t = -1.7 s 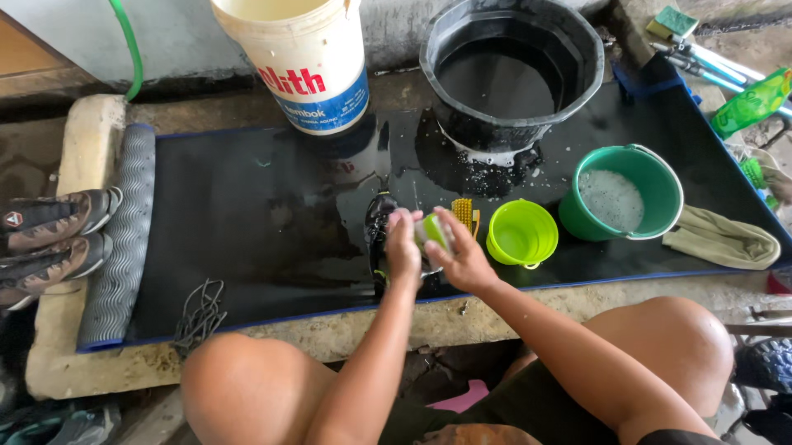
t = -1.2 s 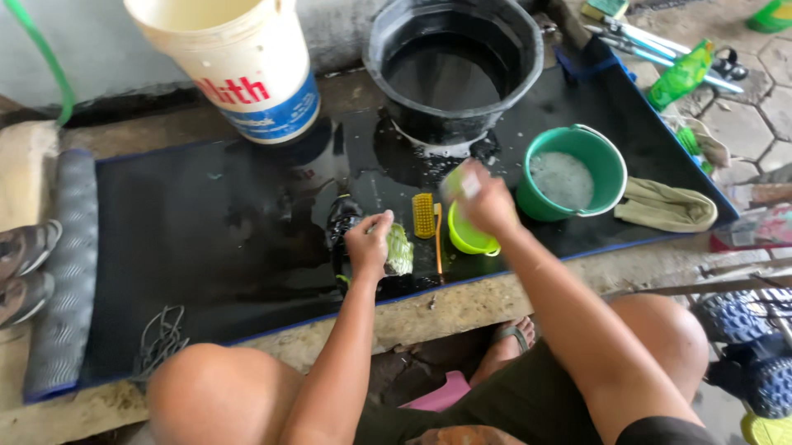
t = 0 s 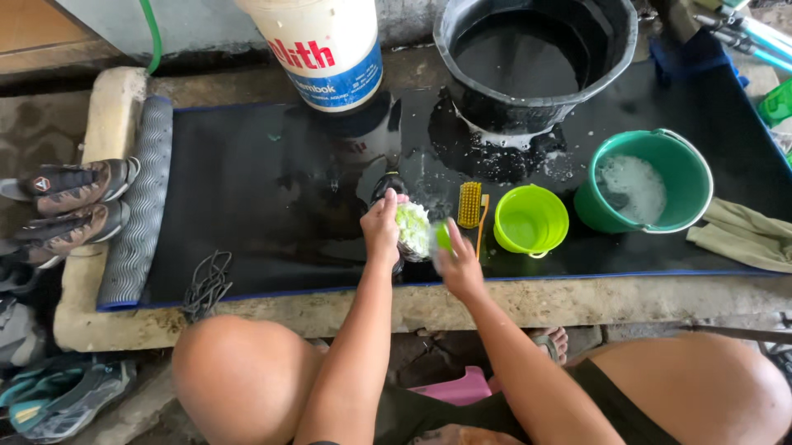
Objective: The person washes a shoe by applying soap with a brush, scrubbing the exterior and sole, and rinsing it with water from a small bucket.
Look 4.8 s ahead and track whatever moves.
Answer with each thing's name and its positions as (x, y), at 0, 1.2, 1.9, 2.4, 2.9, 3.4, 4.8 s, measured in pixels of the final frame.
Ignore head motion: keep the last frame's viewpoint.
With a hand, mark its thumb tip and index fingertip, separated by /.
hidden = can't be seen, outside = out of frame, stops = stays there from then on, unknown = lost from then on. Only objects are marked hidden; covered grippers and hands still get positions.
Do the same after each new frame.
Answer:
black and grey sneaker with lime-green sole and lining: (412, 231) (391, 245) (404, 233) (412, 215) (417, 209) (423, 221) (420, 209)
lime-green scrub brush with white bristles: (442, 239) (414, 235) (449, 216) (462, 151) (470, 175) (432, 212) (484, 177)
left hand: (395, 190)/(404, 199) (366, 216)/(360, 221) (403, 261)/(397, 231) (418, 253)/(391, 214) (424, 242)/(405, 210) (425, 241)/(418, 217) (430, 250)/(403, 214)
right hand: (440, 255)/(449, 221) (408, 245)/(403, 242) (437, 232)/(448, 209) (444, 160)/(479, 151) (455, 193)/(469, 155) (415, 225)/(419, 190) (475, 193)/(475, 186)

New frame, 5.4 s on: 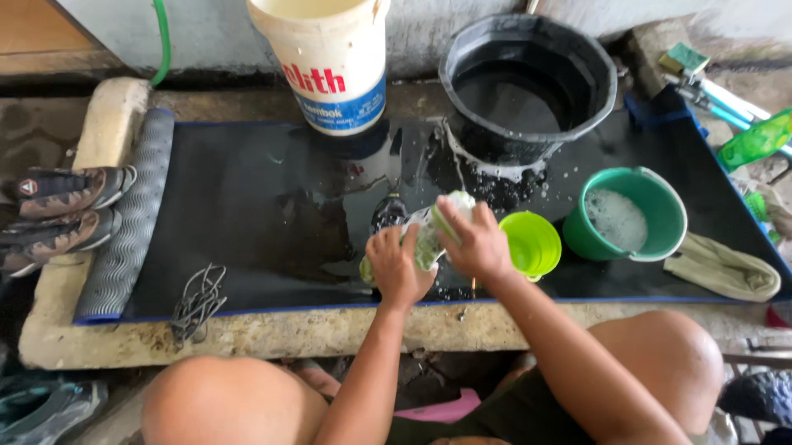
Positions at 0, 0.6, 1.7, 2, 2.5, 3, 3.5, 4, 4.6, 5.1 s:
black and grey sneaker with lime-green sole and lining: (422, 237) (423, 237) (417, 233) (416, 233) (433, 224) (422, 234) (414, 237) (420, 228) (395, 224) (386, 222)
lime-green scrub brush with white bristles: (448, 220) (440, 214) (457, 209) (446, 216) (474, 190) (447, 199) (434, 219) (466, 198) (422, 232) (428, 235)
left hand: (429, 269)/(416, 229) (429, 262)/(417, 228) (429, 267)/(408, 226) (430, 260)/(406, 225) (438, 266)/(402, 209) (436, 262)/(409, 216) (431, 258)/(410, 216) (436, 256)/(402, 210) (395, 221)/(368, 207) (375, 209)/(358, 200)
right hand: (440, 234)/(439, 202) (435, 237)/(422, 215) (448, 229)/(454, 198) (434, 234)/(441, 199) (469, 187)/(486, 155) (437, 210)/(449, 174) (421, 237)/(427, 195) (461, 197)/(470, 168) (410, 252)/(427, 215) (420, 245)/(440, 205)

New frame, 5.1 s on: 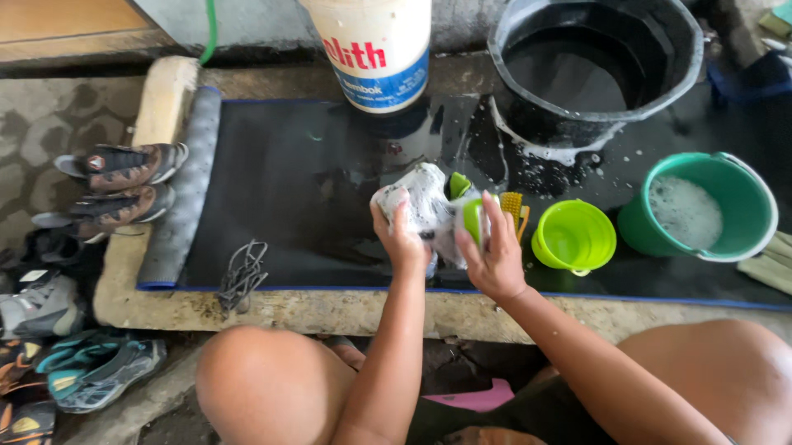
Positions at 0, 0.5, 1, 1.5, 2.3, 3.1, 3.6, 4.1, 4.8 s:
black and grey sneaker with lime-green sole and lining: (426, 210) (434, 212) (441, 232) (445, 230) (445, 239) (438, 230) (433, 225) (477, 231) (479, 203)
lime-green scrub brush with white bristles: (470, 225) (512, 213) (509, 206) (519, 188) (487, 200) (474, 220) (504, 202) (489, 197) (452, 220)
left hand: (415, 196)/(398, 186) (420, 212)/(405, 177) (372, 197)/(384, 181) (437, 202)/(418, 202) (430, 206)/(421, 208) (423, 197)/(422, 199) (400, 191)/(408, 183) (470, 201)/(458, 222) (433, 205)/(461, 203)
right hand: (460, 235)/(485, 194) (497, 188)/(522, 182) (480, 230)/(507, 186) (504, 186)/(531, 153) (484, 206)/(492, 176) (471, 212)/(470, 184) (476, 223)/(506, 181) (479, 225)/(490, 167) (451, 237)/(458, 201)

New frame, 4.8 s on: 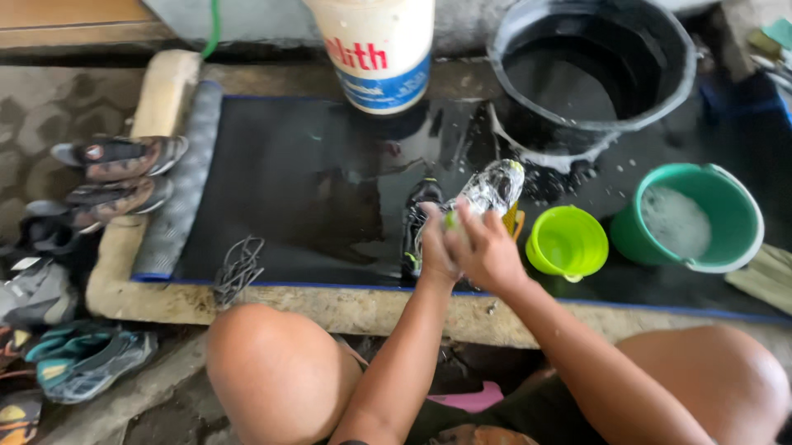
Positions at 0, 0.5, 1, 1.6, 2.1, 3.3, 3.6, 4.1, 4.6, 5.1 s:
black and grey sneaker with lime-green sole and lining: (478, 206) (451, 194) (463, 190) (464, 204) (465, 212) (474, 194) (473, 203) (472, 202) (452, 186) (467, 188)
lime-green scrub brush with white bristles: (450, 221) (445, 215) (472, 206) (525, 175) (509, 203) (503, 222) (523, 199) (513, 197) (487, 210) (494, 212)
left hand: (432, 207)/(460, 206) (432, 205)/(446, 207) (434, 203)/(444, 195) (435, 188)/(446, 209) (443, 189)/(454, 207) (446, 188)/(475, 194) (445, 194)/(473, 189) (497, 214)/(491, 213) (449, 206)/(469, 214) (466, 207)/(480, 214)
right hand: (449, 238)/(457, 203) (441, 236)/(440, 202) (465, 222)/(467, 191) (506, 190)/(526, 158) (489, 214)/(521, 185) (524, 221)/(527, 193) (527, 190)/(549, 169) (507, 188)/(530, 167) (475, 223)/(495, 187) (477, 225)/(492, 193)

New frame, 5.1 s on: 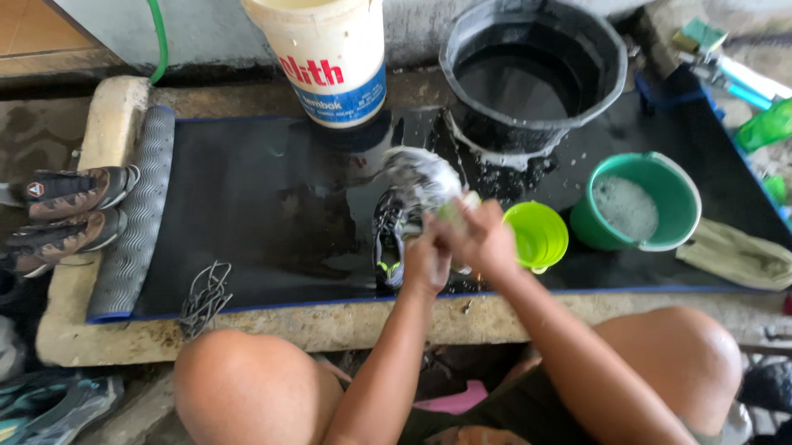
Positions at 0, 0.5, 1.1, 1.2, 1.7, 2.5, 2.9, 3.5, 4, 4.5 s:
black and grey sneaker with lime-green sole and lining: (428, 194) (452, 214) (423, 207) (425, 217) (445, 219) (436, 242) (437, 264) (444, 264) (458, 247) (437, 229)
lime-green scrub brush with white bristles: (455, 215) (485, 194) (486, 206) (488, 211) (476, 210) (466, 229) (471, 238) (451, 222) (477, 216) (500, 210)
left hand: (428, 213)/(443, 219) (438, 215)/(449, 215) (451, 204)/(446, 201) (454, 210)/(449, 210) (406, 194)/(433, 203) (445, 269)/(441, 278) (429, 267)/(435, 250) (437, 228)/(431, 221) (462, 227)/(458, 224) (444, 216)/(438, 210)
right hand: (441, 230)/(452, 197) (473, 208)/(482, 173) (489, 198)/(508, 178) (480, 203)/(501, 179) (460, 222)/(476, 189) (453, 230)/(468, 207) (463, 231)/(480, 218) (444, 230)/(454, 199) (465, 214)/(474, 185) (483, 227)/(502, 199)

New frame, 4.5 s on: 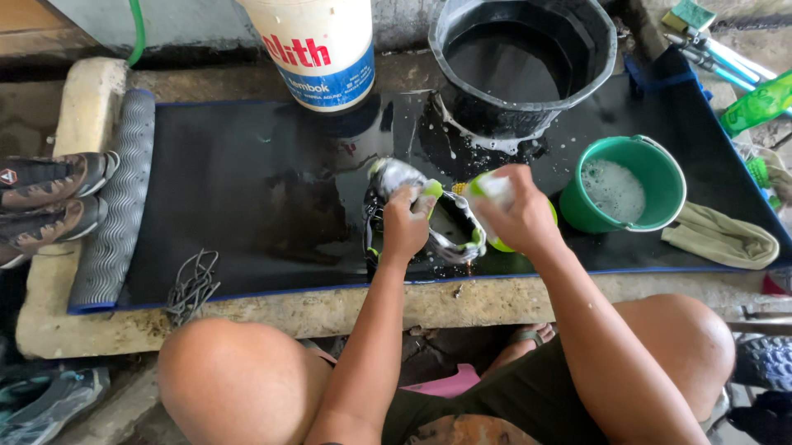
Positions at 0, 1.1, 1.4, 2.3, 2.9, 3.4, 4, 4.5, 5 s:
black and grey sneaker with lime-green sole and lining: (428, 210) (430, 160) (434, 169) (420, 167) (419, 169) (428, 180) (416, 165) (420, 176) (428, 186)
lime-green scrub brush with white bristles: (491, 190) (445, 205) (433, 227) (448, 202) (423, 218) (438, 232) (433, 218) (447, 210) (444, 219)
left hand: (435, 197)/(429, 191) (391, 191)/(393, 200) (411, 183)/(389, 183) (400, 181)/(387, 189) (389, 183)/(381, 192) (408, 196)/(384, 192) (391, 184)/(375, 193) (399, 194)/(390, 204) (404, 193)/(392, 197)
right hand: (474, 207)/(493, 179) (458, 193)/(447, 196) (437, 205)/(425, 215) (446, 221)/(435, 198) (421, 243)/(418, 207) (441, 219)/(436, 218) (427, 244)/(427, 210) (440, 232)/(429, 207) (437, 235)/(434, 214)

